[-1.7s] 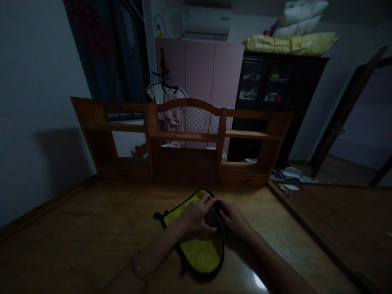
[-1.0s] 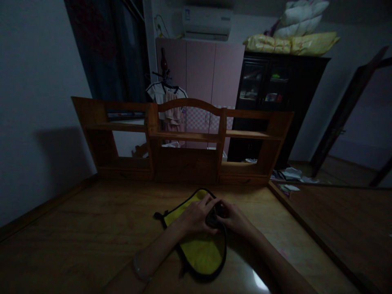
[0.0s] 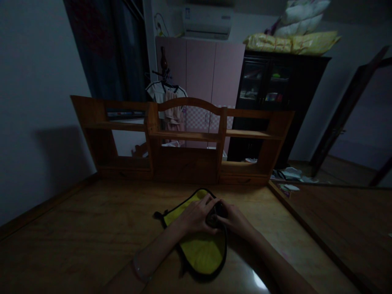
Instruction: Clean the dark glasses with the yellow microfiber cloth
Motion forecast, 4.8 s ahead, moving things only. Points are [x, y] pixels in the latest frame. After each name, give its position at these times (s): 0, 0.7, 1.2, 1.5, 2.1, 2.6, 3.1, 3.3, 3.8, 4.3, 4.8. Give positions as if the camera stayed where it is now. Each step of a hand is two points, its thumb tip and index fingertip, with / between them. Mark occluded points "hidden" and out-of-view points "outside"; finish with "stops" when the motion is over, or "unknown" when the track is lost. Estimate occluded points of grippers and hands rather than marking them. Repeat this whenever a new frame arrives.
yellow microfiber cloth with dark edge: [201, 241] [201, 241] [201, 241] [201, 242] [208, 239] [211, 233] [208, 234] [208, 235] [213, 235] [214, 234] [210, 227]
dark glasses: [213, 216] [212, 216] [212, 217] [214, 214] [219, 209] [217, 209] [217, 210] [217, 209] [217, 209] [217, 210] [214, 207]
left hand: [217, 232]/[221, 200] [218, 233]/[221, 200] [218, 232]/[222, 201] [220, 229]/[221, 198] [218, 221]/[226, 196] [216, 220]/[223, 195] [216, 216]/[221, 194] [214, 214]/[222, 195] [215, 222]/[223, 194] [219, 222]/[223, 195] [216, 218]/[219, 191]

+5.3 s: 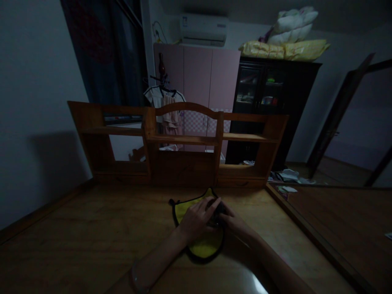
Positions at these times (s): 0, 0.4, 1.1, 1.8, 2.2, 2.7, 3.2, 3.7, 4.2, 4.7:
yellow microfiber cloth with dark edge: [205, 236] [205, 236] [209, 241] [203, 241] [202, 241] [204, 240] [208, 240] [202, 244] [204, 240] [205, 239]
left hand: [217, 228]/[221, 200] [218, 230]/[222, 203] [217, 231]/[221, 203] [220, 230]/[218, 203] [215, 218]/[220, 206] [217, 224]/[220, 206] [219, 229]/[219, 205] [219, 228]/[219, 205] [212, 215]/[220, 207] [211, 214]/[221, 208]
right hand: [219, 217]/[213, 200] [217, 212]/[214, 200] [219, 212]/[215, 209] [216, 213]/[211, 204] [216, 212]/[212, 206] [217, 211]/[213, 210] [218, 210]/[216, 212] [215, 213]/[211, 206] stops

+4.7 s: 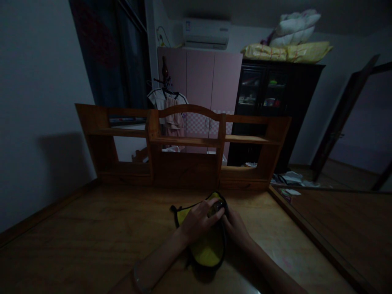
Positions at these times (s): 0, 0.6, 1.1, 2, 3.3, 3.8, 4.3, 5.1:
yellow microfiber cloth with dark edge: [207, 241] [207, 242] [205, 242] [210, 243] hidden [193, 206] [194, 207] [194, 204]
left hand: [214, 216]/[224, 210] [216, 222]/[222, 207] [216, 226]/[221, 205] [220, 226]/[224, 203] unknown

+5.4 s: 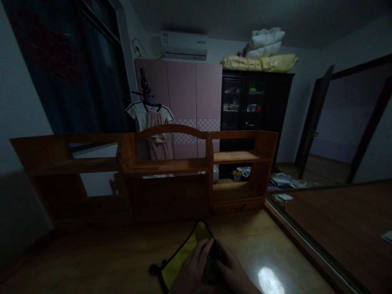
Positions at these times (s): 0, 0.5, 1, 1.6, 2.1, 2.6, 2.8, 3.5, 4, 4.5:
yellow microfiber cloth with dark edge: [185, 255] [186, 261] [184, 260] [191, 258] [181, 263] [188, 257] [190, 260] [183, 256] [187, 257] [175, 271]
dark glasses: [211, 263] [212, 265] [213, 265] [214, 271] [210, 266] [213, 266] [215, 269] [213, 263] [212, 261] [208, 262]
left hand: [208, 281]/[212, 241] [214, 284]/[215, 243] [203, 276]/[218, 249] [216, 286]/[218, 249] [205, 281]/[213, 250] [208, 284]/[217, 248] [215, 286]/[217, 252] [203, 278]/[216, 248] [214, 276]/[211, 243] [217, 283]/[205, 243]
right hand: [217, 264]/[211, 242] [219, 257]/[214, 255] [216, 262]/[209, 244] [224, 260]/[220, 258] [220, 273]/[210, 244] [221, 260]/[216, 247] [223, 262]/[220, 263] [218, 264]/[213, 243] [218, 252]/[214, 247] [219, 255]/[207, 252]

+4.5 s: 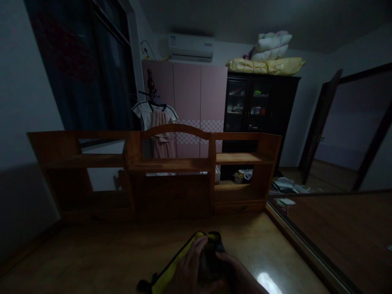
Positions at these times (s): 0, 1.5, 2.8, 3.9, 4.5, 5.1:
yellow microfiber cloth with dark edge: [175, 266] hidden [181, 262] [177, 266] [177, 268] [225, 277]
dark glasses: [208, 260] [209, 255] [209, 261] [207, 260] [208, 263] [208, 270]
left hand: [216, 281]/[205, 241] [215, 283]/[204, 238] [207, 279]/[212, 248] [212, 275]/[206, 239] [217, 284]/[209, 242] outside/[211, 246]

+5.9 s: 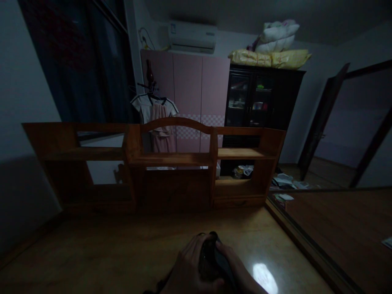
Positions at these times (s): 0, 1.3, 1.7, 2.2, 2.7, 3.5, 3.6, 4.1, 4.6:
yellow microfiber cloth with dark edge: [224, 265] [187, 245] [220, 261] [181, 251] [179, 254] [181, 256] [181, 256] [179, 259] [177, 257]
dark glasses: [208, 261] [210, 258] [209, 260] [210, 262] [211, 263] [213, 267] [213, 267] [211, 265] [209, 260]
left hand: [221, 283]/[212, 237] [217, 278]/[211, 237] [215, 279]/[211, 238] [217, 279]/[214, 240] [218, 282]/[215, 241] [222, 292]/[220, 253] [221, 291]/[221, 254] [222, 287]/[217, 247] [218, 280]/[216, 242]
right hand: [222, 243]/[210, 243] [216, 247]/[211, 241] [216, 251]/[212, 247] [215, 258]/[213, 237] [216, 266]/[210, 239] [216, 277]/[207, 251] [215, 277]/[208, 251] [213, 273]/[208, 243] [212, 265]/[211, 235]

